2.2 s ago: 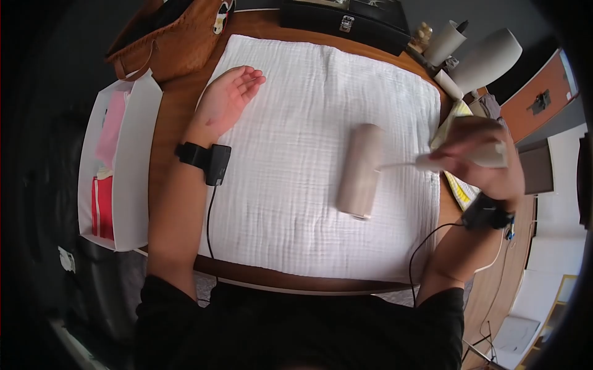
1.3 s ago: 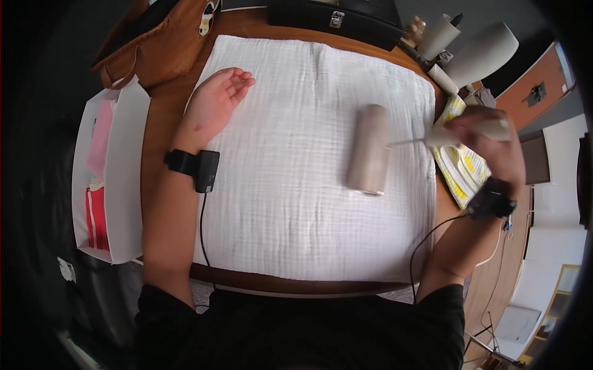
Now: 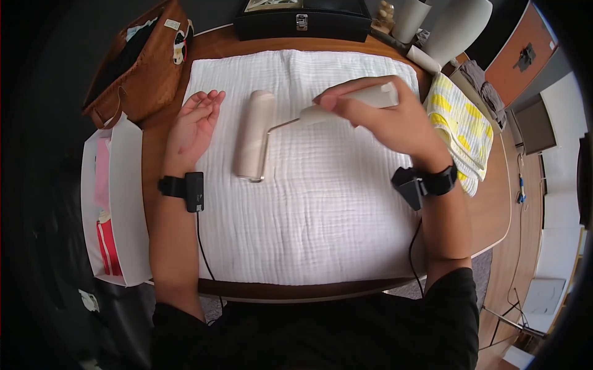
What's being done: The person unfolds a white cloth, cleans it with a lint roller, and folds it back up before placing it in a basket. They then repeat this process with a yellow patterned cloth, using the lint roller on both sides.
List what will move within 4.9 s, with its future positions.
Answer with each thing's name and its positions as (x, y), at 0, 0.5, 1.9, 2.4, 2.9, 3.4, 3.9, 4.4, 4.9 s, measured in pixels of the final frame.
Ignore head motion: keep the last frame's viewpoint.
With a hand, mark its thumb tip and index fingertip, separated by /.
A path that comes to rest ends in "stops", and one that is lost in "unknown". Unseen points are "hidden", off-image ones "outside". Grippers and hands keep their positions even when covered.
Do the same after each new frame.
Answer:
lint roller with white handle: (256, 135) (403, 143) (408, 146) (286, 165) (302, 210) (254, 67) (294, 173) (297, 54) (314, 126)
left hand: (209, 105)/(204, 97) (212, 106)/(208, 99) (207, 98)/(212, 95) (206, 96)/(216, 91) (208, 99)/(216, 92) (200, 97)/(209, 93) stops
right hand: (344, 103)/(330, 101) (472, 97)/(465, 99) (446, 91)/(448, 97) (375, 206)/(362, 171) (352, 316)/(352, 307) (309, 132)/(310, 118) (344, 264)/(354, 257) (318, 124)/(319, 121) (336, 211)/(341, 207)

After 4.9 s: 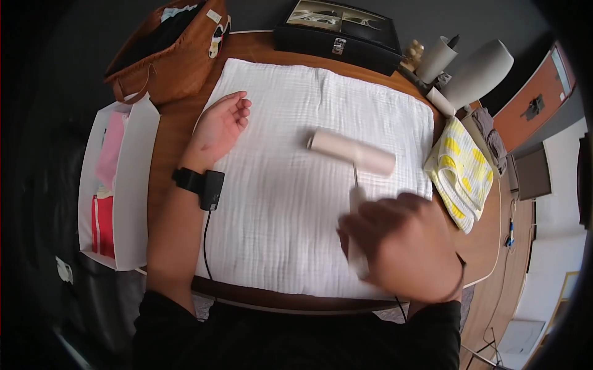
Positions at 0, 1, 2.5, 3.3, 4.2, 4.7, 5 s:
lint roller with white handle: (353, 153) (396, 102) (403, 164) (377, 96) (338, 129) (345, 111) (343, 216)
right hand: (359, 230)/(364, 228) (417, 164)/(408, 150) (438, 221)/(427, 201) (407, 153)/(399, 139) (366, 206)/(374, 185) (361, 185)/(369, 166) (374, 280)/(376, 268)

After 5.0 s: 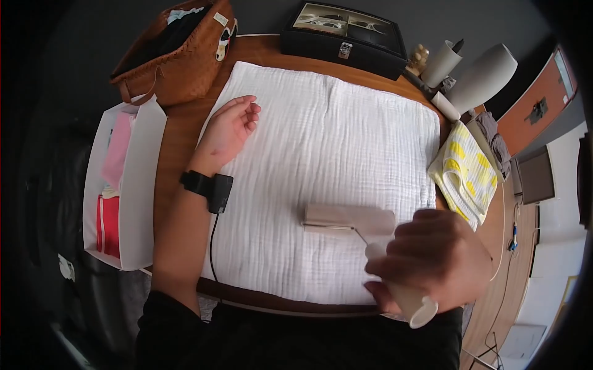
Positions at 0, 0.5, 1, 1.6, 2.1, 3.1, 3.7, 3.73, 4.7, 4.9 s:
lint roller with white handle: (350, 220) (353, 115) (344, 161) (344, 221) (333, 133) (358, 195) (365, 203) (363, 219) (341, 295) (350, 313)
right hand: (380, 283)/(382, 271) (367, 194)/(376, 174) (380, 249)/(381, 222) (389, 311)/(390, 285) (372, 224)/(364, 207) (387, 195)/(397, 185) (398, 262)/(403, 236) (399, 276)/(403, 252) (381, 354)/(391, 328) (403, 358)/(394, 333)

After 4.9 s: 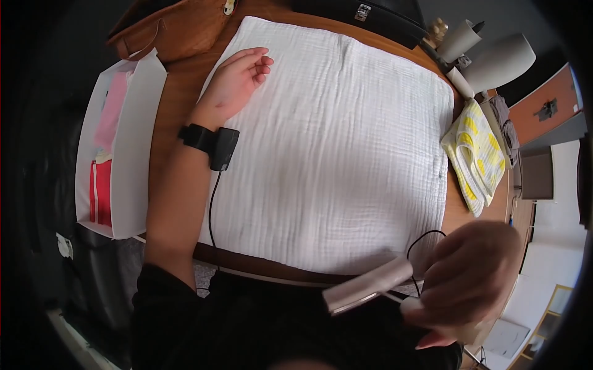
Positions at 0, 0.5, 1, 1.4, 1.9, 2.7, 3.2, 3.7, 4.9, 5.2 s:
lint roller with white handle: (368, 285) (326, 210) (328, 210) (299, 260) (328, 192) (301, 202) (379, 132) (348, 148) (296, 119) (370, 109)
left hand: (255, 55)/(267, 52) (256, 55)/(266, 53) (255, 55)/(266, 52) (256, 54)/(267, 52) (257, 54)/(266, 53) (257, 55)/(265, 53) (256, 55)/(265, 52) (257, 54)/(264, 52) (242, 48)/(251, 47) (238, 47)/(247, 46)
right hand: (422, 338)/(416, 309) (360, 251)/(370, 240) (379, 105)/(367, 109) (334, 160)/(331, 166) (389, 96)/(377, 97) (373, 107)/(363, 108) (445, 80)/(441, 85) (419, 77)/(410, 81) (400, 83)/(392, 89) (451, 85)/(443, 82)

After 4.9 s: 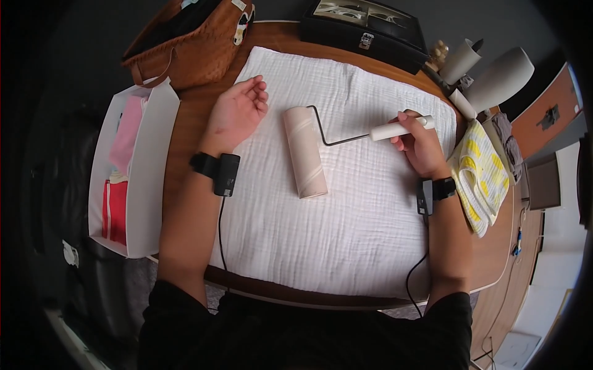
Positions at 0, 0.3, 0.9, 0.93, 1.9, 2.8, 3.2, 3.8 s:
lint roller with white handle: (305, 152) (375, 138) (355, 136) (365, 132) (331, 79) (374, 101) (425, 141) (391, 105)
right hand: (403, 114)/(395, 119) (453, 109)/(445, 107) (446, 106)/(435, 103) (453, 106)/(444, 103) (418, 98)/(408, 103) (457, 96)/(450, 100) (491, 105)/(488, 112) (445, 126)/(449, 124)

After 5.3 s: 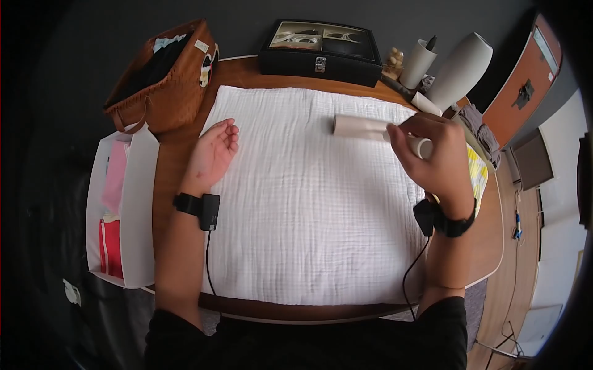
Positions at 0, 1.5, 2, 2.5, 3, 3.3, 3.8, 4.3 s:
lint roller with white handle: (365, 129) (379, 97) (382, 107) (391, 121) (372, 126) (357, 111) (361, 128) (328, 122)
right hand: (393, 129)/(400, 133) (392, 131)/(398, 124) (402, 130)/(400, 122) (415, 153)/(415, 140) (420, 180)/(417, 163) (386, 153)/(383, 141) (368, 165)/(368, 155) (342, 176)/(338, 162)

